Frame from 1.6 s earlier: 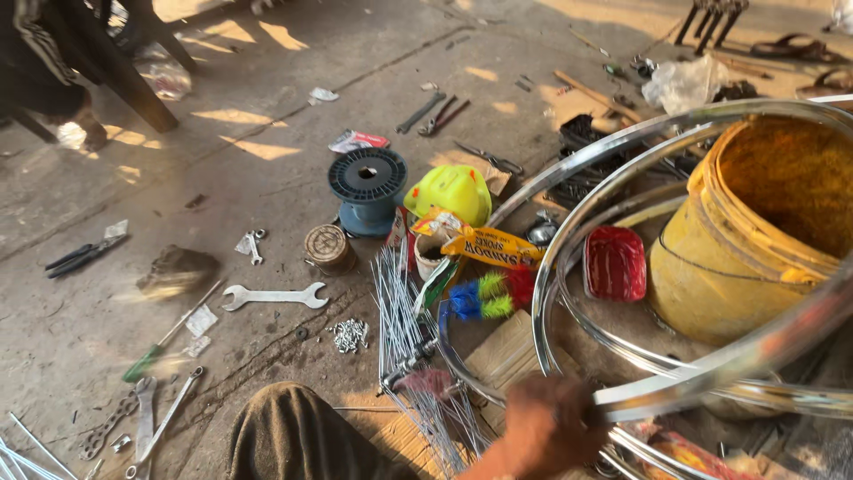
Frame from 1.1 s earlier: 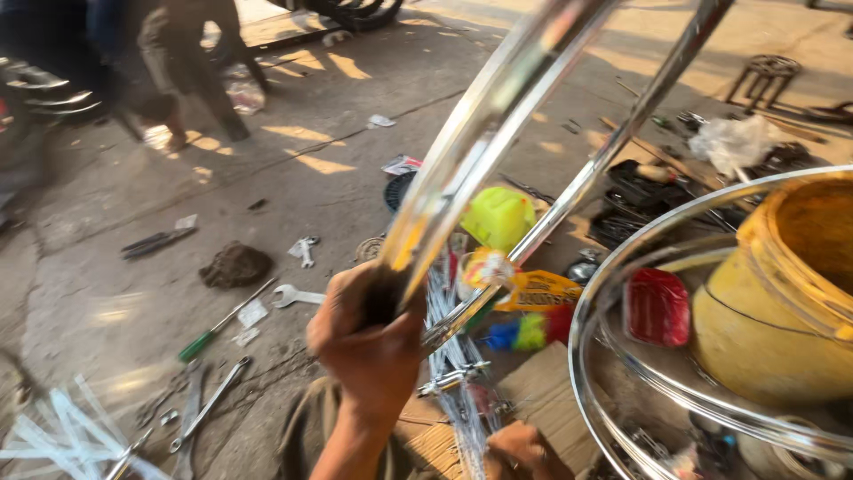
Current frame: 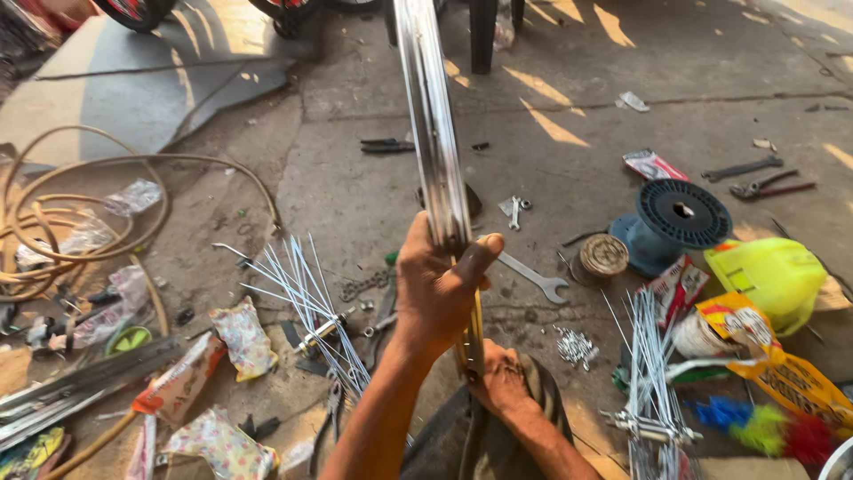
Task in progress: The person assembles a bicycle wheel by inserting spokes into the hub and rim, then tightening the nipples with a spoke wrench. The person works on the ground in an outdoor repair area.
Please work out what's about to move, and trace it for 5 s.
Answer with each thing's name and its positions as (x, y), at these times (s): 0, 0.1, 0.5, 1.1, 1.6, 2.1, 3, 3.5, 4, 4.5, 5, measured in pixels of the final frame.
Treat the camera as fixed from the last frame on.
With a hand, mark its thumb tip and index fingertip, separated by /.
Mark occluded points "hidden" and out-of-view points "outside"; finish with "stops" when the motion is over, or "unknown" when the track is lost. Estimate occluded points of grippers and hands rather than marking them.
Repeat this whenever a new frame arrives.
chrome bicycle rim with yellow label: (437, 167) (439, 154) (419, 177) (432, 173) (448, 170) (457, 166) (478, 164) (457, 156) (464, 147) (394, 193) (398, 174)
left hand: (495, 242)/(468, 240) (497, 211)/(468, 212) (488, 179)/(457, 173) (492, 174)/(457, 170) (503, 215)/(476, 217) (509, 215)/(480, 214) (520, 189)/(502, 170) (499, 182)/(474, 165) (486, 211)/(460, 197) (252, 333)/(241, 311) (211, 348)/(214, 350)
right hand: (470, 366)/(473, 356) (475, 358)/(475, 346) (485, 332)/(495, 326) (470, 340)/(464, 324) (489, 304)/(486, 305) (462, 346)/(458, 340) (459, 361)/(479, 347) (445, 337)/(461, 339) (472, 306)/(471, 309) (500, 282)/(471, 300) (518, 280)/(501, 290)

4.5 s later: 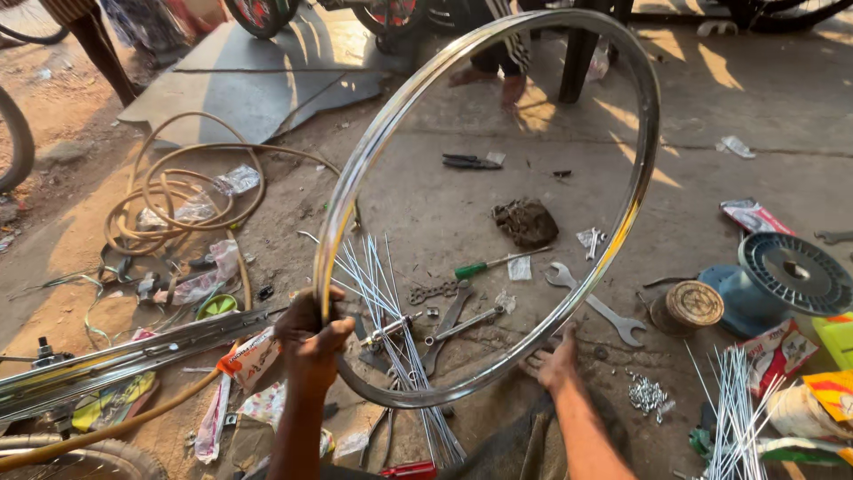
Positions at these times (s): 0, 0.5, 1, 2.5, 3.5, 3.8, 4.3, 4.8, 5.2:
chrome bicycle rim with yellow label: (488, 208) (484, 190) (490, 186) (414, 305) (419, 310) stops
wheel hub with loose spokes: (385, 332) (385, 332) (385, 332) (385, 332) (385, 320) (386, 315) (388, 321) (393, 330) (409, 317)
left hand: (347, 318)/(340, 295) (295, 325)/(296, 328) (286, 322)/(289, 324) (317, 367)/(293, 369) (436, 450)/(420, 448) (438, 457)/(426, 444) (433, 369)/(427, 370) (421, 370)/(416, 376) (425, 374)/(424, 379)
right hand: (575, 313)/(539, 327) (595, 315)/(573, 322) (584, 316)/(576, 320) (542, 332)/(548, 331) (449, 369)/(454, 337) (454, 364)/(456, 336) (449, 379)/(460, 354) (411, 398)/(417, 380) (433, 375)/(435, 391)

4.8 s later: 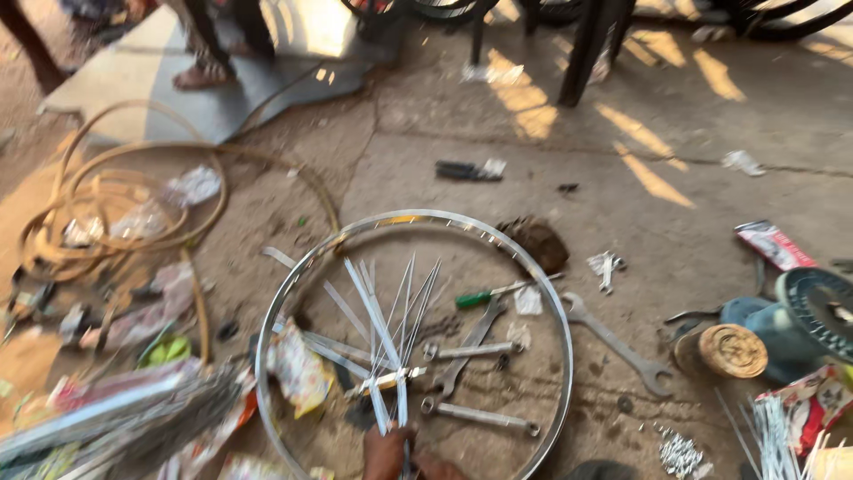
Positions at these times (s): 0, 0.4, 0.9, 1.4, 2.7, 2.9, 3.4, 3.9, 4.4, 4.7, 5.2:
wheel hub with loose spokes: (386, 381) (407, 368) (407, 372) (376, 357) (365, 359) (374, 351) (383, 337) (412, 368) (441, 378) (446, 373) (449, 372)
left hand: (415, 418)/(410, 426) (421, 426)/(421, 432) (429, 433)/(420, 433) (403, 417)/(407, 409) (397, 394)/(406, 408) (402, 391)/(414, 406) (422, 385)/(421, 405) (384, 385)/(379, 367) (407, 384)/(408, 384) (425, 394)/(425, 399) (435, 401)/(437, 399)
right hand: (405, 452)/(409, 427) (432, 429)/(433, 444) (434, 425)/(442, 422) (437, 407)/(434, 417) outside/(413, 426) (417, 474)/(421, 409) (416, 413)/(411, 371) (509, 387)/(489, 368) (534, 379)/(516, 369) (501, 379)/(494, 356) (491, 370)/(489, 359)

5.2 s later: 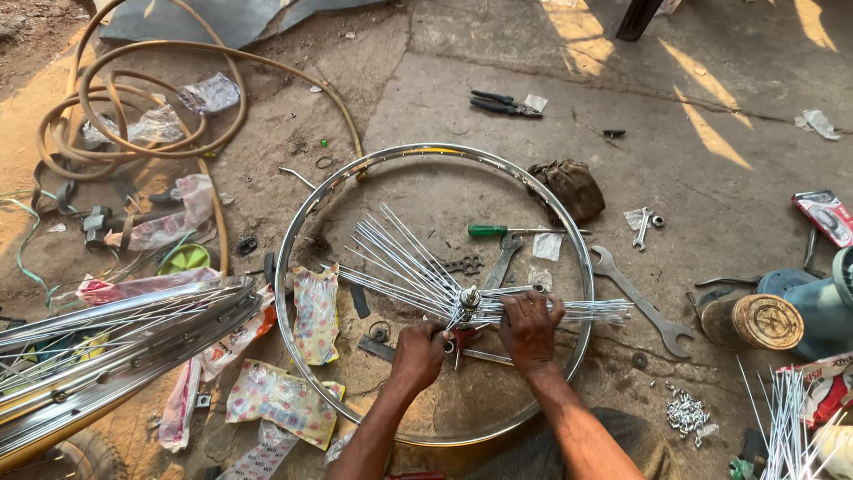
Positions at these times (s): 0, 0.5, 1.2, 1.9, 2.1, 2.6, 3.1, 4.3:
left hand: (446, 333)/(449, 332) (450, 337)/(456, 336) (461, 341)/(468, 331) (461, 350)/(465, 351) (460, 353)/(456, 352) (468, 371)/(462, 359) (470, 368)/(473, 369) (420, 311)/(433, 254)
right hand: (506, 310)/(505, 299) (512, 289)/(512, 293) (564, 386)/(561, 371) (498, 355)/(493, 360) (489, 365)/(498, 345) (473, 370)/(493, 343) (500, 349)/(480, 357) (494, 386)/(492, 386)

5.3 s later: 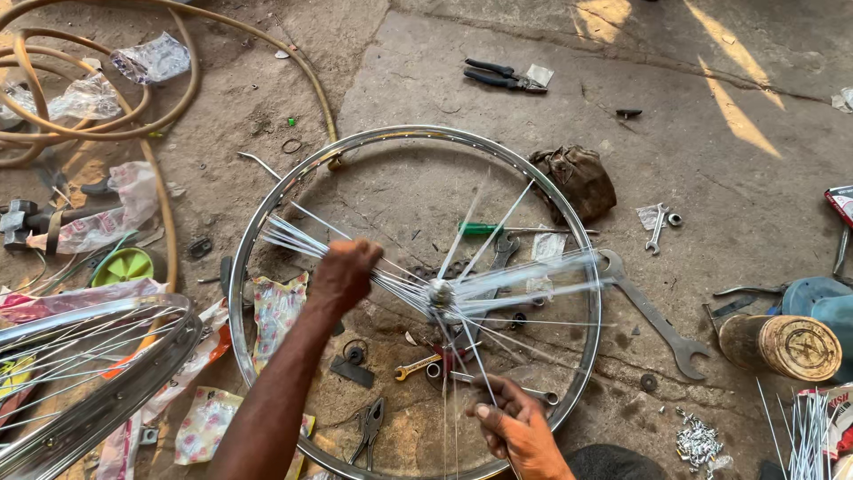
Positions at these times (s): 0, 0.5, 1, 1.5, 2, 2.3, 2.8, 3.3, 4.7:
chrome bicycle rim with yellow label: (414, 307) (414, 307) (414, 307) (422, 304) (422, 301) (421, 307) (394, 297) (390, 290) (380, 288)
wheel hub with loose spokes: (440, 299) (404, 264) (398, 259) (396, 257) (399, 256) (402, 259) (407, 257) (401, 269) (411, 276)
left hand: (364, 253)/(371, 258) (338, 269)/(324, 250) (432, 345)/(436, 340) (436, 477)/(428, 446) (447, 437)/(433, 434) (466, 443)/(464, 433) (464, 467)/(447, 463) (472, 439)/(464, 431) (463, 431)/(451, 438)
right hand: (479, 407)/(477, 382) (459, 398)/(459, 365) (451, 383)/(449, 351) (447, 368)/(447, 343) (439, 366)/(436, 356) (441, 377)/(443, 367) (448, 398)/(452, 394) (465, 424)/(467, 417) (514, 435)/(502, 414)

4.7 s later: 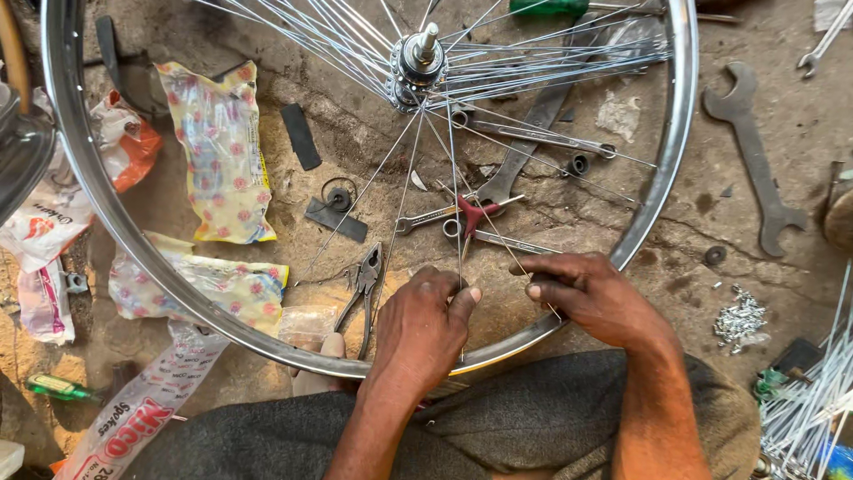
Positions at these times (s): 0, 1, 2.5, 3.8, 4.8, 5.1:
chrome bicycle rim with yellow label: (369, 87) (384, 69) (375, 78) (402, 74) stops
wheel hub with loose spokes: (417, 69) (411, 49) (409, 33) (409, 27) (413, 34) (414, 36)
handful of small silver spoke nipples: (740, 319) (740, 319) (736, 308) outside (500, 336) (496, 342)
left hand: (476, 290)/(459, 293) (473, 304)/(454, 317) (488, 276)/(474, 274) (488, 240)/(470, 237) (503, 264)/(487, 257) (503, 265)/(490, 259)
right hand: (532, 292)/(518, 265) (498, 277)/(485, 253) (681, 281)/(721, 242) outside (509, 308)/(503, 291) (502, 309)/(499, 298)

